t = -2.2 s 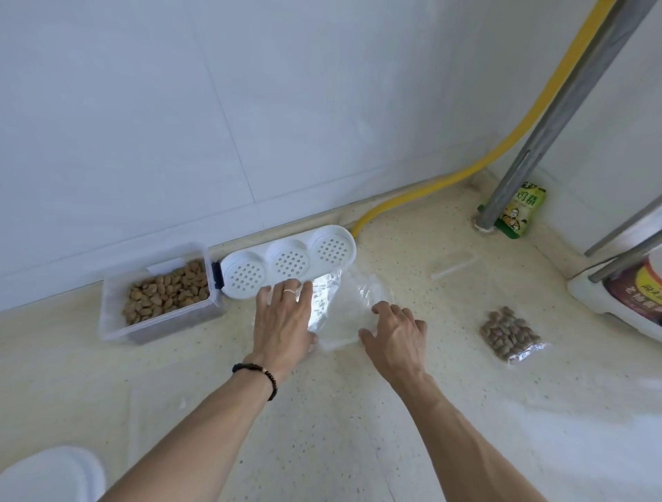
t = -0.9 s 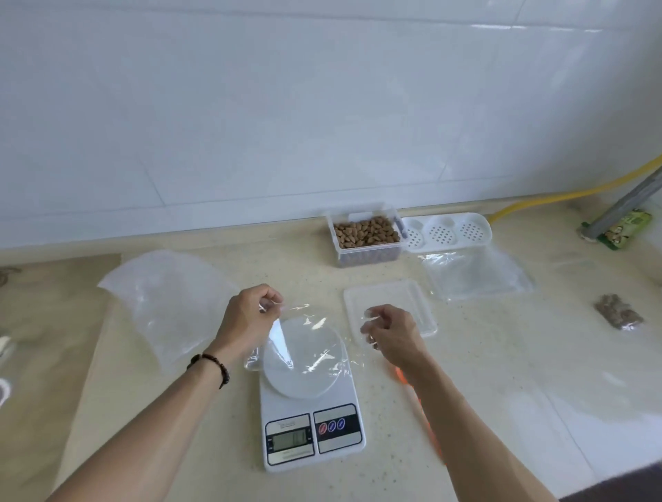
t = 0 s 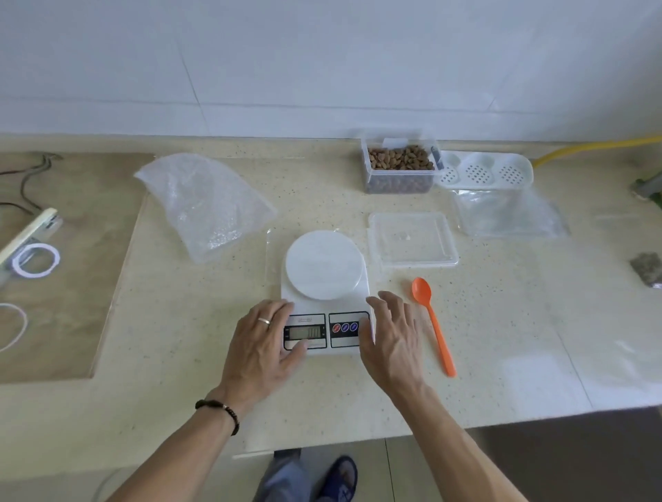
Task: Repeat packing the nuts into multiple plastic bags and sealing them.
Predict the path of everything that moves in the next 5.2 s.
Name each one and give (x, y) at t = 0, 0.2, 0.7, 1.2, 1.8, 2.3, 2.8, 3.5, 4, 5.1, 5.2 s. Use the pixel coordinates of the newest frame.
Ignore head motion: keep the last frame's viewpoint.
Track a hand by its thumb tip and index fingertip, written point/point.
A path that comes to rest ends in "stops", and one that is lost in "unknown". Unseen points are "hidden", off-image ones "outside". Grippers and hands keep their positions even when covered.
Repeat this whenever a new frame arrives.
orange plastic spoon: (434, 323) (434, 323) (434, 323) (434, 323) (436, 319) (436, 236) (411, 200) (422, 155) (393, 138) (439, 137) (428, 146)
clear zip plastic bag: (319, 260) (319, 260) (319, 260) (319, 260) (319, 260) (319, 260) (350, 241) (369, 190) (373, 171) (364, 156) (364, 156)
left hand: (304, 339)/(288, 308) (306, 359)/(284, 307) (304, 356)/(283, 306) (305, 356)/(283, 305) (381, 317)/(374, 278) (361, 228)/(355, 205) (359, 208)/(357, 214) (335, 173)/(339, 186) (385, 213)/(370, 142) (375, 182)/(360, 145) (375, 182)/(360, 144)
right hand: (365, 318)/(368, 305) (361, 347)/(364, 321) (353, 358)/(355, 329) (352, 357)/(354, 325) (440, 338)/(442, 333) (423, 255)/(420, 258) (395, 220)/(398, 228) (421, 182)/(413, 185) (388, 174)/(384, 171) (453, 135)/(451, 132) (438, 144)/(435, 141)

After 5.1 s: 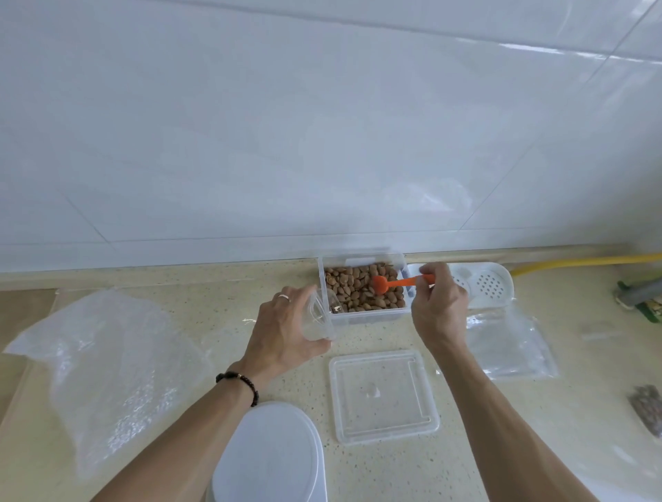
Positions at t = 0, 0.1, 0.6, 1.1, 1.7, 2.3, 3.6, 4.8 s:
orange plastic spoon: (409, 282) (396, 288) (414, 290) (392, 278) (403, 299) (424, 291) (401, 297) (394, 294)
clear zip plastic bag: (317, 316) (316, 317) (334, 295) (342, 290) (331, 293) (336, 293) (326, 290) (323, 286)
left hand: (333, 339)/(315, 285) (333, 338)/(315, 284) (344, 315)/(319, 262) (354, 309)/(332, 260) (340, 314)/(316, 256) (344, 310)/(318, 253) (333, 311)/(310, 254) (329, 310)/(306, 250)
right hand: (425, 278)/(423, 274) (407, 284)/(404, 279) (442, 293)/(441, 289) (417, 274)/(415, 276) (420, 291)/(414, 289) (452, 295)/(450, 290) (424, 300)/(421, 296) (409, 292)/(402, 291)

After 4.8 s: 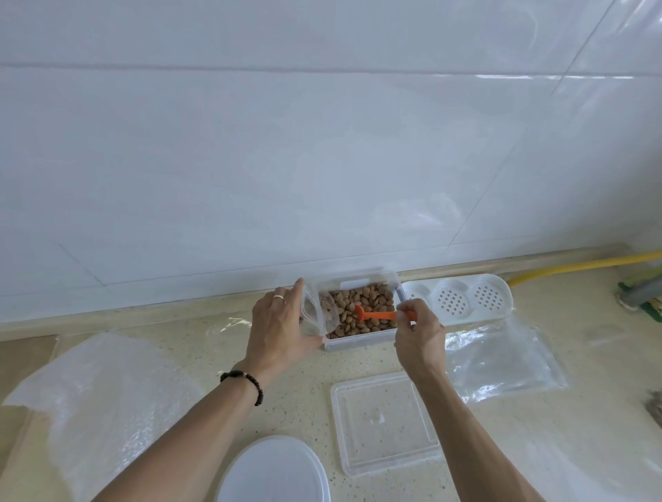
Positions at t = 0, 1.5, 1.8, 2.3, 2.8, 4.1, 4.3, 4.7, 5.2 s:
orange plastic spoon: (389, 315) (398, 326) (471, 410) outside outside stops
clear zip plastic bag: (317, 313) (342, 311) (362, 337) (421, 483) (412, 483) (292, 478) stops
left hand: (325, 336)/(299, 278) (363, 330)/(315, 265) (384, 386)/(332, 299) outside/(430, 438) outside/(413, 439) (281, 458)/(282, 460) (269, 461)/(270, 428) outside/(219, 466) outside/(205, 494)
right hand: (404, 311)/(397, 311) (428, 318)/(420, 322) (507, 397)/(514, 401) outside outside (360, 473)/(364, 471) (358, 465)/(386, 439) outside/(309, 448) outside/(309, 457)

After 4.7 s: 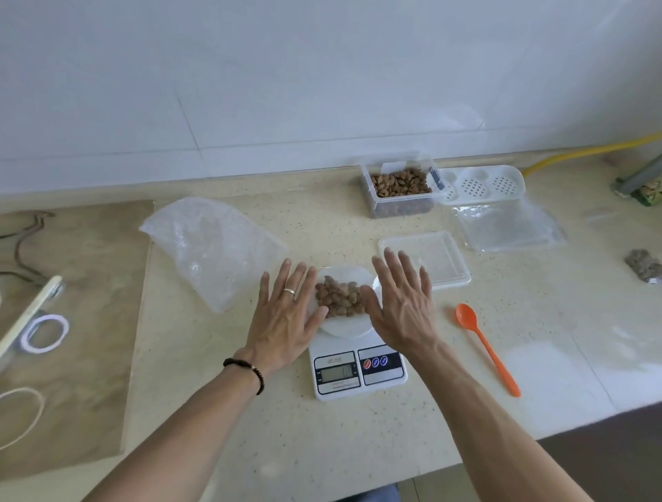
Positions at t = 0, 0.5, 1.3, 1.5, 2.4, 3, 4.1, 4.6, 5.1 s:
clear zip plastic bag: (343, 295) (343, 295) (343, 295) (361, 302) (397, 237) (387, 249) (465, 236) (537, 227) (611, 270)
left hand: (323, 304)/(311, 267) (319, 320)/(304, 281) (393, 267)/(383, 242) (404, 263)/(395, 247) (400, 161)/(402, 182) (428, 174)/(421, 192) (475, 172)/(476, 180) (562, 188)/(571, 194) (598, 228)/(592, 235)
right hand: (366, 285)/(376, 255) (367, 291)/(377, 259) (442, 298)/(447, 297) (418, 314)/(427, 304) (459, 196)/(449, 219) (439, 188)/(440, 200) (523, 189)/(514, 197) (576, 210)/(565, 208) (637, 279)/(645, 278)

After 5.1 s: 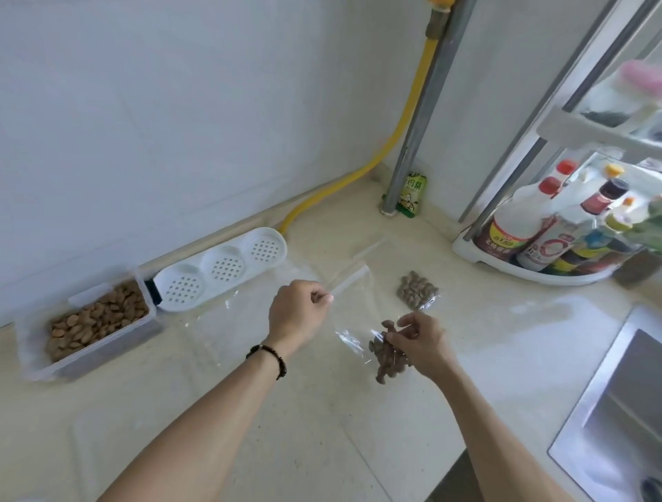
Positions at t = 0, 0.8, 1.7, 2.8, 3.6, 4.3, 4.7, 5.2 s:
clear zip plastic bag: (367, 329) (365, 284) (376, 296) stops
clear zip plastic bag: hidden hidden (268, 305) outside outside stops
left hand: (327, 297)/(325, 308) (343, 283)/(336, 264) (258, 330)/(232, 283) outside outside outside outside outside
right hand: (389, 334)/(398, 327) (372, 310)/(378, 282) (287, 318)/(288, 286) (106, 444)/(118, 412) outside outside outside outside

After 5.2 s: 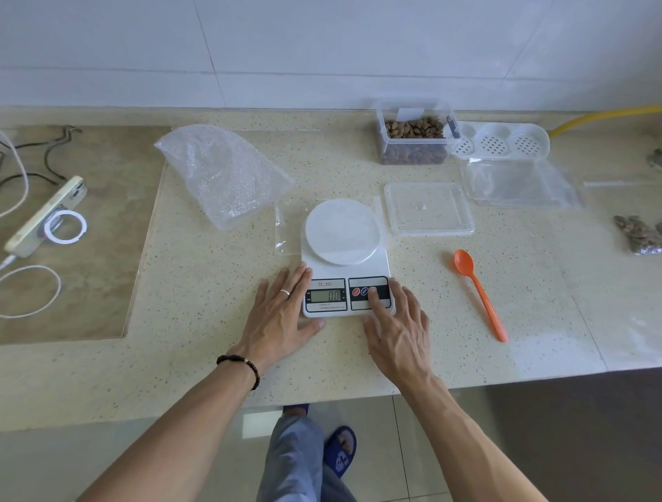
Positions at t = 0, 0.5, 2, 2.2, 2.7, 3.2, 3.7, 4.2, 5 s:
orange plastic spoon: (481, 293) (481, 293) (408, 146) (420, 126) (426, 123) (415, 116) (457, 109) (436, 132) (462, 103)
clear zip plastic bag: (330, 226) (330, 226) (351, 180) (348, 166) (368, 150) (387, 129) (375, 116) (375, 118) (410, 100)
left hand: (323, 318)/(305, 265) (364, 298)/(354, 259) (353, 161)/(357, 170) (341, 149)/(352, 157) (354, 148)/(339, 139) (399, 160)/(389, 107) (390, 148)/(373, 103) (388, 147)/(370, 103) (415, 131)/(396, 90)
right hand: (369, 319)/(374, 294) (442, 305)/(462, 287) (400, 172)/(397, 171) (415, 151)/(411, 154) (420, 152)/(417, 148) (404, 133)/(401, 138) (468, 105)/(468, 95) (454, 123)/(451, 120) (492, 95)/(494, 88)

